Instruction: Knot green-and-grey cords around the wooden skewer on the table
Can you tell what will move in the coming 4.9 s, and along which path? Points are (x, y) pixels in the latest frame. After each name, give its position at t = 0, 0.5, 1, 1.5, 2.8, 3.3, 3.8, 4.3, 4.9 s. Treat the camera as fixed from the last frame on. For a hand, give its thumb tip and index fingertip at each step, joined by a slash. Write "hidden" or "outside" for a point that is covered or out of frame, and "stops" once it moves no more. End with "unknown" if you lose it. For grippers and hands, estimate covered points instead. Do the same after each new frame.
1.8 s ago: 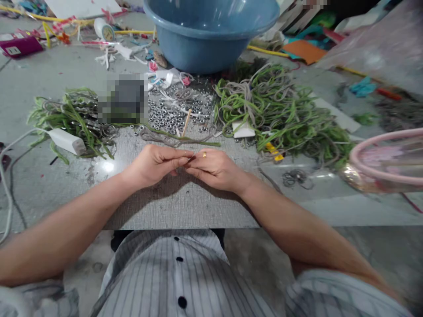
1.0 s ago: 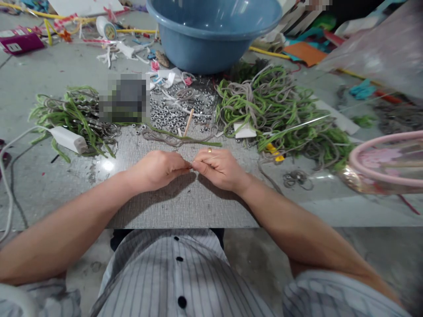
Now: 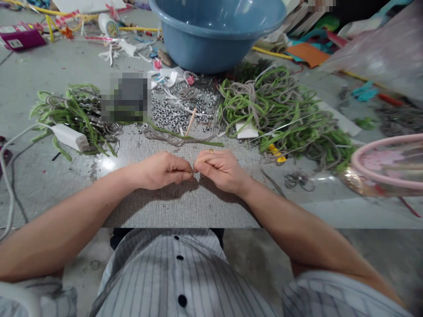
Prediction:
thin silver wire: (194, 170) (201, 170) (195, 140) (195, 153) (198, 163) (195, 163) (197, 162) (197, 163) (196, 153)
left hand: (190, 177)/(185, 185) (196, 181)/(196, 191) (180, 143)/(198, 121) (187, 165)/(203, 141) (201, 170)/(191, 180) (201, 168)/(195, 175) (203, 167)/(194, 173) (204, 165)/(192, 171) (199, 159)/(189, 164)
right hand: (195, 165)/(201, 181) (210, 152)/(207, 159) (206, 146)/(205, 154) (196, 159)/(193, 165) (200, 155)/(199, 164) (197, 153)/(195, 160) (200, 154)/(201, 163) (202, 154)/(198, 161) (214, 139)/(209, 145)

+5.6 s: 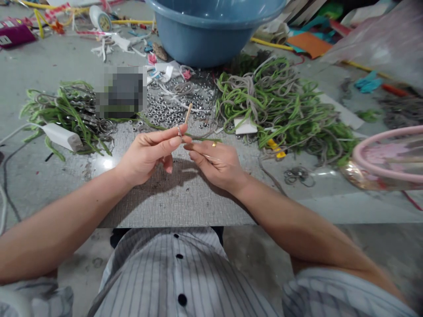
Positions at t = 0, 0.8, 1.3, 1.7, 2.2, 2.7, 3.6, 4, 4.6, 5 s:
thin silver wire: (185, 143) (191, 155) (195, 154) (194, 157) (186, 153) (191, 155) (197, 162) (190, 156) stops
left hand: (185, 140)/(189, 131) (185, 157)/(188, 154) (189, 165)/(187, 171) (195, 168)/(189, 173) (190, 151)/(189, 158) (196, 163)/(194, 166) (187, 166)/(198, 169) (188, 160)/(191, 166) (197, 156)/(188, 161) (198, 157)/(186, 162)
right hand: (191, 154)/(179, 155) (194, 152)/(193, 163) (199, 138)/(208, 140) (200, 141)/(202, 148) (186, 159)/(182, 159) (183, 171)/(183, 161) (191, 169)/(187, 162) (187, 170)/(180, 162) (186, 159)/(190, 159) (187, 158)/(186, 157)

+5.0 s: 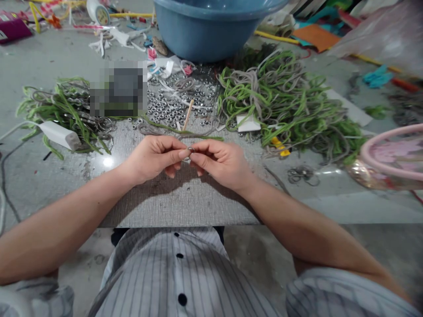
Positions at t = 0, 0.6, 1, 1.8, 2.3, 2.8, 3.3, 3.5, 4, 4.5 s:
left hand: (199, 156)/(186, 161) (198, 152)/(184, 158) (198, 162)/(188, 168) (201, 160)/(185, 170) (200, 158)/(185, 168) (198, 156)/(185, 165) (196, 153)/(185, 166) (196, 156)/(187, 167) (197, 163)/(185, 171) (199, 161)/(185, 171)
right hand: (187, 157)/(187, 156) (191, 150)/(192, 153) (205, 151)/(199, 167) (192, 157)/(192, 168) (192, 153)/(195, 168) (192, 149)/(193, 166) (190, 149)/(194, 164) (190, 152)/(196, 165) (191, 156)/(194, 168) (194, 154)/(198, 169)

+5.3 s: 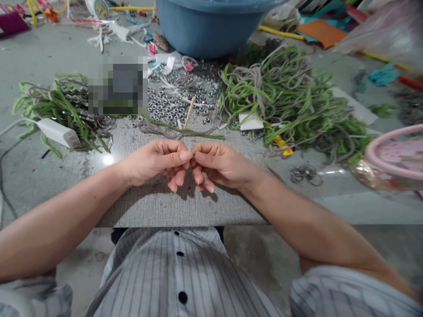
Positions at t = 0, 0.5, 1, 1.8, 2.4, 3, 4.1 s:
right hand: (194, 155)/(194, 165) (195, 162)/(199, 172) (192, 155)/(193, 164) (189, 152)/(187, 157) (196, 153)/(199, 168) (197, 156)/(199, 173) (194, 153)/(196, 170)

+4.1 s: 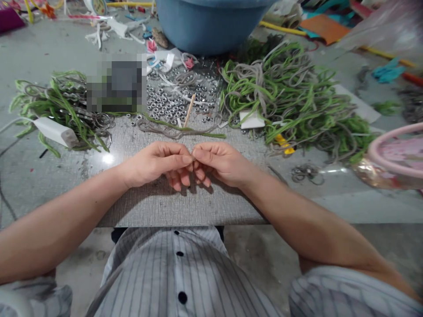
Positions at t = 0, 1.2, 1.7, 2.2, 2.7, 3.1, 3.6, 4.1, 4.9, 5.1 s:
thin silver wire: (192, 158) (192, 152) (191, 150) (191, 152) (193, 151) (194, 160) (193, 164) (187, 157) stops
left hand: (201, 162)/(190, 173) (196, 152)/(186, 165) (194, 150)/(185, 165) (192, 151)/(184, 169) (191, 153)/(191, 166) (196, 165)/(188, 177) (199, 166)/(185, 180) (189, 145)/(186, 146) (175, 152)/(176, 154) (179, 153)/(175, 154)
right hand: (194, 152)/(196, 170) (195, 145)/(194, 159) (195, 151)/(192, 161) (200, 150)/(201, 165) (204, 149)/(199, 161) (201, 154)/(199, 171) (196, 159)/(199, 175) (186, 159)/(193, 160) (186, 153)/(185, 156) (186, 154)/(186, 157)

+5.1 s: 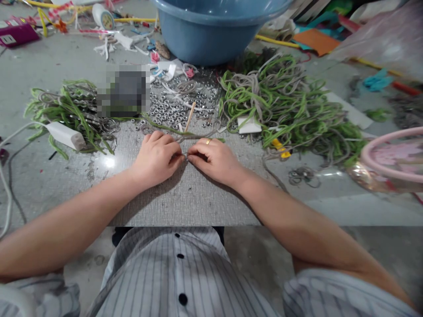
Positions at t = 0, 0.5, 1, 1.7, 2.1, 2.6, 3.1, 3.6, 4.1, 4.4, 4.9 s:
thin silver wire: (186, 158) (187, 158) (187, 154) (194, 156) (194, 162) (195, 162) (197, 164) (194, 157) (195, 158) (197, 162) (189, 155)
left hand: (181, 156)/(177, 157) (181, 153)/(178, 157) (181, 150)/(179, 154) (195, 156)/(186, 162) (201, 162)/(185, 175) (203, 161)/(185, 176) (207, 167)/(184, 181) (201, 157)/(190, 173) (204, 157)/(187, 179) (205, 162)/(183, 184) (197, 151)/(184, 159)
right hand: (187, 157)/(188, 160) (189, 159)/(194, 164) (187, 154)/(190, 157) (196, 151)/(195, 156) (200, 153)/(197, 169) (192, 160)/(202, 171) (192, 165)/(204, 174) (191, 155)/(195, 169) (190, 158)/(197, 173) (190, 164)/(193, 178) (188, 155)/(191, 161)

